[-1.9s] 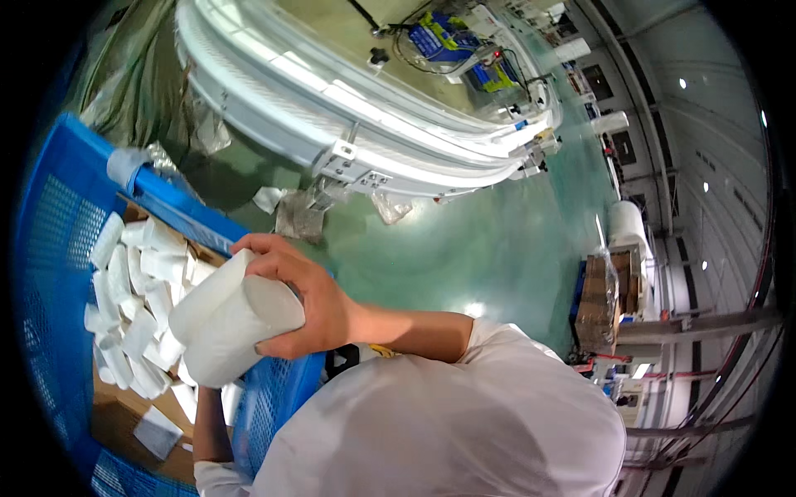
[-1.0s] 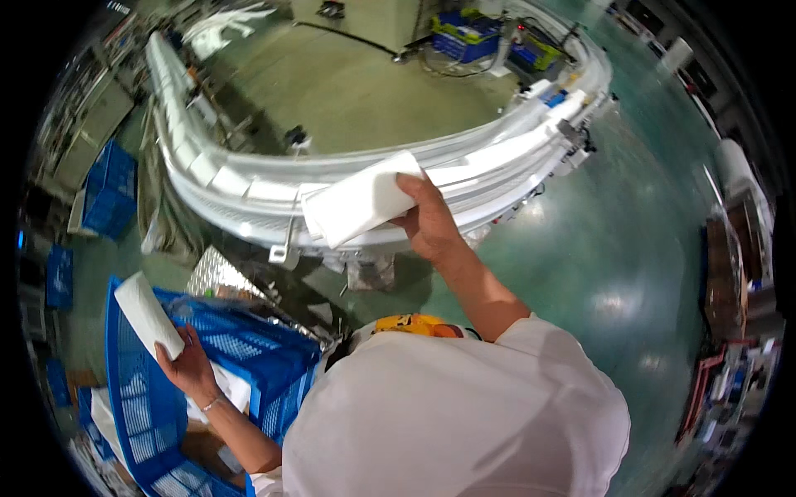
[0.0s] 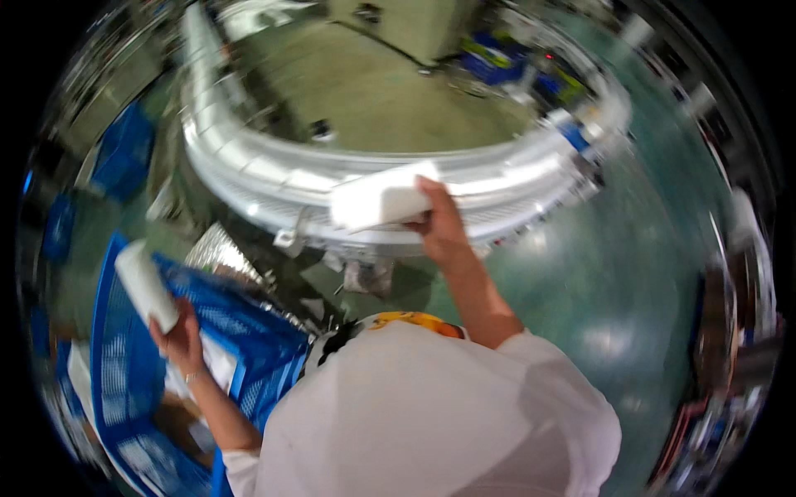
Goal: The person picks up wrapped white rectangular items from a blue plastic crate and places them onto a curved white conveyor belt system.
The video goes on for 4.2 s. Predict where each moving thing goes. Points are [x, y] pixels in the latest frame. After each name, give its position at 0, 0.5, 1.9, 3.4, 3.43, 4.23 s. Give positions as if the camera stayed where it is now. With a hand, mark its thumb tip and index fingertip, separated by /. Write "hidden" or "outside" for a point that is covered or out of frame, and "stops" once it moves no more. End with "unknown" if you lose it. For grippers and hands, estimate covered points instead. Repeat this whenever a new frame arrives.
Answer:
pair of white paper rolls: [383, 196] [469, 191] [479, 186] hidden hidden hidden
white paper roll: [147, 287] [149, 283] [150, 284] [238, 354] [238, 354] [178, 351]
left hand: [152, 317]/[164, 292] [153, 315]/[166, 290] [155, 313]/[165, 290] [183, 374]/[171, 368] [182, 372]/[171, 365] [176, 356]/[178, 345]
right hand: [431, 181]/[423, 174] [507, 184]/[501, 182] [490, 170]/[498, 174] [250, 359]/[238, 329] [249, 360]/[236, 330] [174, 348]/[184, 328]

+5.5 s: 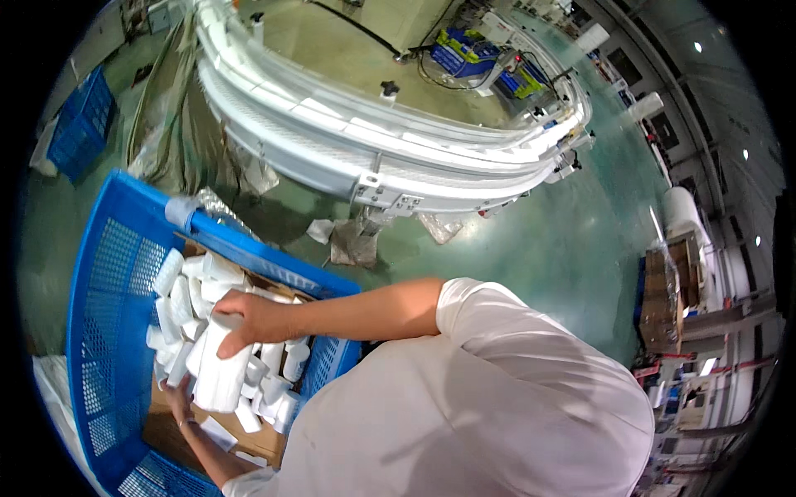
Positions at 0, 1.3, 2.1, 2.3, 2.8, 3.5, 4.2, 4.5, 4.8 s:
white paper roll: [219, 363] [434, 222] [425, 241] [421, 238] [420, 239] [436, 235] [430, 241] [428, 236] [416, 238]
white paper roll: [180, 364] [230, 194] [226, 192] [229, 190] [226, 200] [180, 215] [195, 215] [228, 188] [237, 187]
left hand: [183, 378]/[168, 375] [227, 227]/[219, 208] [224, 225]/[216, 203] [228, 224]/[219, 202] [227, 232]/[216, 208] [180, 251]/[179, 225] [193, 250]/[190, 231] [223, 229]/[215, 208] [233, 218]/[224, 196]
right hand: [226, 359]/[216, 329] [466, 208]/[437, 209] [450, 218]/[421, 230] [444, 216]/[418, 227] [446, 217]/[421, 229] [456, 219]/[430, 220] [452, 223]/[429, 228] [453, 217]/[429, 227] [444, 210]/[419, 224]

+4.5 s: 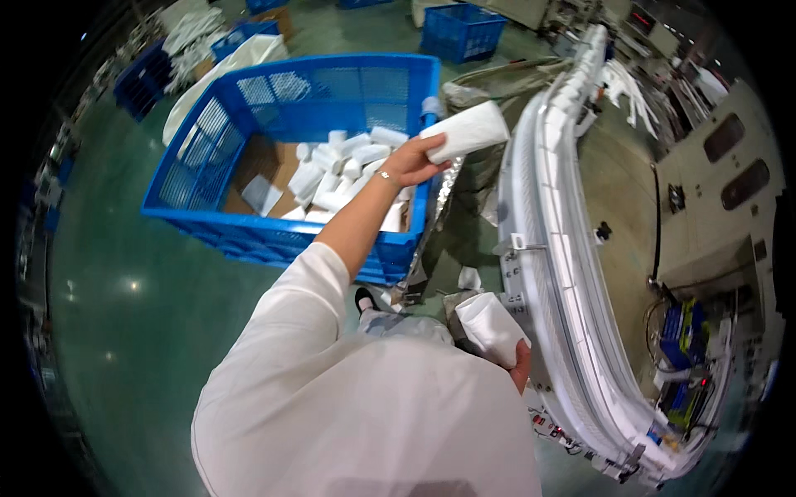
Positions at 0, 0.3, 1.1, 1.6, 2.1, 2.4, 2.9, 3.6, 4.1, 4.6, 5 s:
white paper roll: [493, 329] [487, 315] [442, 296] [474, 305] [474, 303] [478, 303] [481, 312] stops
white paper roll: [465, 132] [468, 133] [439, 133] [439, 122] [430, 117] [424, 116] [438, 129] [439, 131] [434, 116] stops
left hand: [437, 136]/[449, 131] [446, 135]/[459, 130] [417, 135]/[428, 136] [418, 123]/[431, 127] [413, 118]/[426, 121] [404, 119]/[420, 120] [415, 128]/[430, 127] [419, 132]/[432, 129] [411, 118]/[425, 119] stops
right hand: [519, 344]/[502, 331] [521, 326]/[501, 317] [472, 301]/[462, 294] [500, 318]/[490, 308] [500, 314]/[489, 301] [505, 314]/[493, 301] [506, 321]/[496, 310] [505, 328]/[494, 315] stops

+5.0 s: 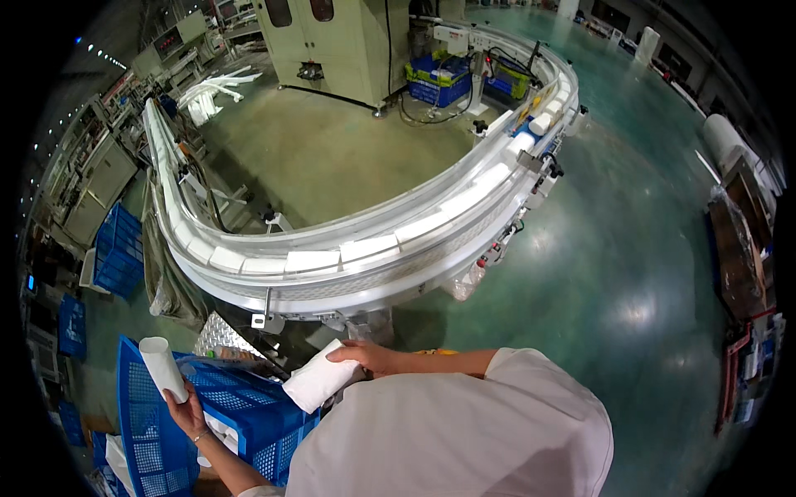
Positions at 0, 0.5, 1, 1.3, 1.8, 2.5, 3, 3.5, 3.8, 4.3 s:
white paper roll: [320, 375] [321, 375] [320, 375] [323, 372] [333, 370] [336, 362] [335, 363] [333, 370] [322, 374] [324, 375]
right hand: [332, 357]/[324, 354] [332, 355]/[323, 354] [330, 357]/[324, 355] [334, 353]/[327, 351] [346, 349]/[337, 353] [347, 341]/[338, 348] [346, 342]/[337, 350] [344, 349]/[334, 355] [336, 354]/[328, 352] [334, 355]/[326, 353]

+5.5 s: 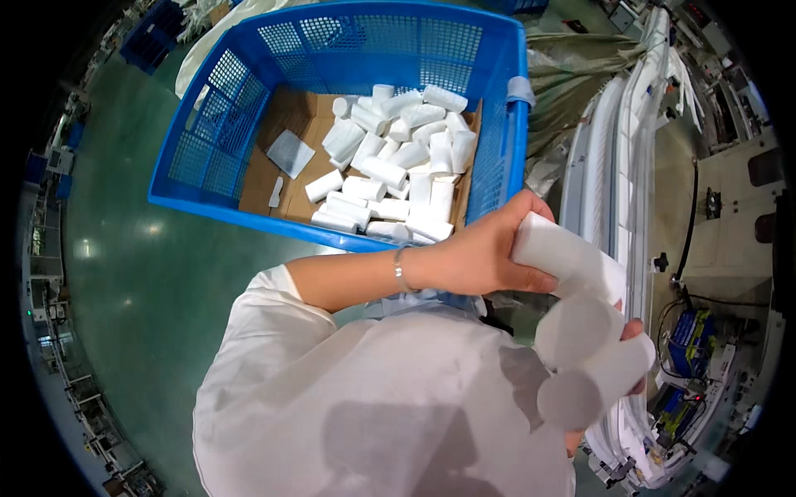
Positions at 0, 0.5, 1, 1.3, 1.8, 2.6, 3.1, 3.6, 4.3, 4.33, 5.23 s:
white paper roll: [597, 380] [597, 163] [448, 251] [430, 262] [428, 266] [413, 191] [448, 245] [539, 466] [580, 448] [582, 444] [607, 365]
white paper roll: [582, 329] [544, 136] [447, 199] [443, 217] [441, 219] [426, 147] [470, 182] [576, 436] [610, 422] [613, 416] [629, 331]
white paper roll: [568, 258] [465, 281] [422, 301] [426, 280] [427, 285] [441, 274] [462, 350] [525, 494] [554, 492] [557, 489] [631, 434]
pair of white paper rolls: [340, 216] [340, 216] [340, 216] [348, 222] [342, 223] hidden hidden [607, 205] [670, 386] [673, 379] [728, 330]
left hand: [545, 293]/[550, 231] [424, 308]/[474, 241] [343, 197]/[357, 185] [346, 220]/[354, 209] [332, 230]/[343, 225] [359, 213]/[364, 219] [331, 126]/[351, 127] [493, 116]/[546, 133] [647, 371]/[638, 381] [652, 366]/[642, 372] [682, 299]/[678, 282]
right hand: [642, 350]/[626, 310] [627, 187]/[598, 164] [490, 244]/[510, 213] [472, 256]/[499, 223] [488, 252]/[503, 228] [414, 228]/[449, 184] [457, 287]/[489, 224] [514, 482]/[569, 450] [576, 473]/[607, 445] [579, 468]/[609, 439] [615, 438]/[658, 410]

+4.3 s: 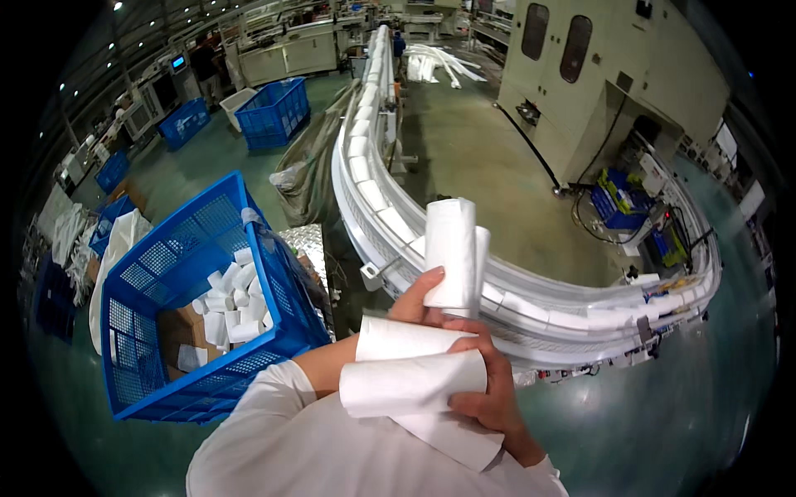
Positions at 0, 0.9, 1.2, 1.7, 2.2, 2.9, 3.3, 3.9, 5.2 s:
white paper roll: [412, 383] [345, 315] [377, 320] [394, 321] [402, 344] [364, 348] [349, 350] [380, 336] [460, 330]
white paper roll: [412, 339] [329, 281] [354, 286] [358, 299] [366, 324] [322, 318] [342, 311] [386, 308] [399, 327]
white paper roll: [453, 437] [432, 333] [465, 325] [509, 311] [469, 334] [444, 317] [463, 364] [446, 361] hidden
pair of white paper rolls: [455, 255] [393, 174] [430, 176] [414, 183] [366, 211] [402, 213] [393, 221] [405, 224] [417, 229]
left hand: [438, 272]/[469, 282] [364, 216]/[395, 206] [364, 219]/[394, 205] [370, 225]/[399, 206] [369, 249]/[405, 228] [342, 228]/[360, 218] [328, 234]/[340, 227] [355, 256]/[373, 247] [426, 255]/[444, 241]
right hand: [452, 403]/[450, 356] [422, 351]/[421, 291] [443, 347]/[458, 280] [546, 250]/[537, 243] [463, 269]/[437, 289] [489, 349]/[451, 319] [494, 388]/[457, 351] [489, 379]/[449, 339] unknown

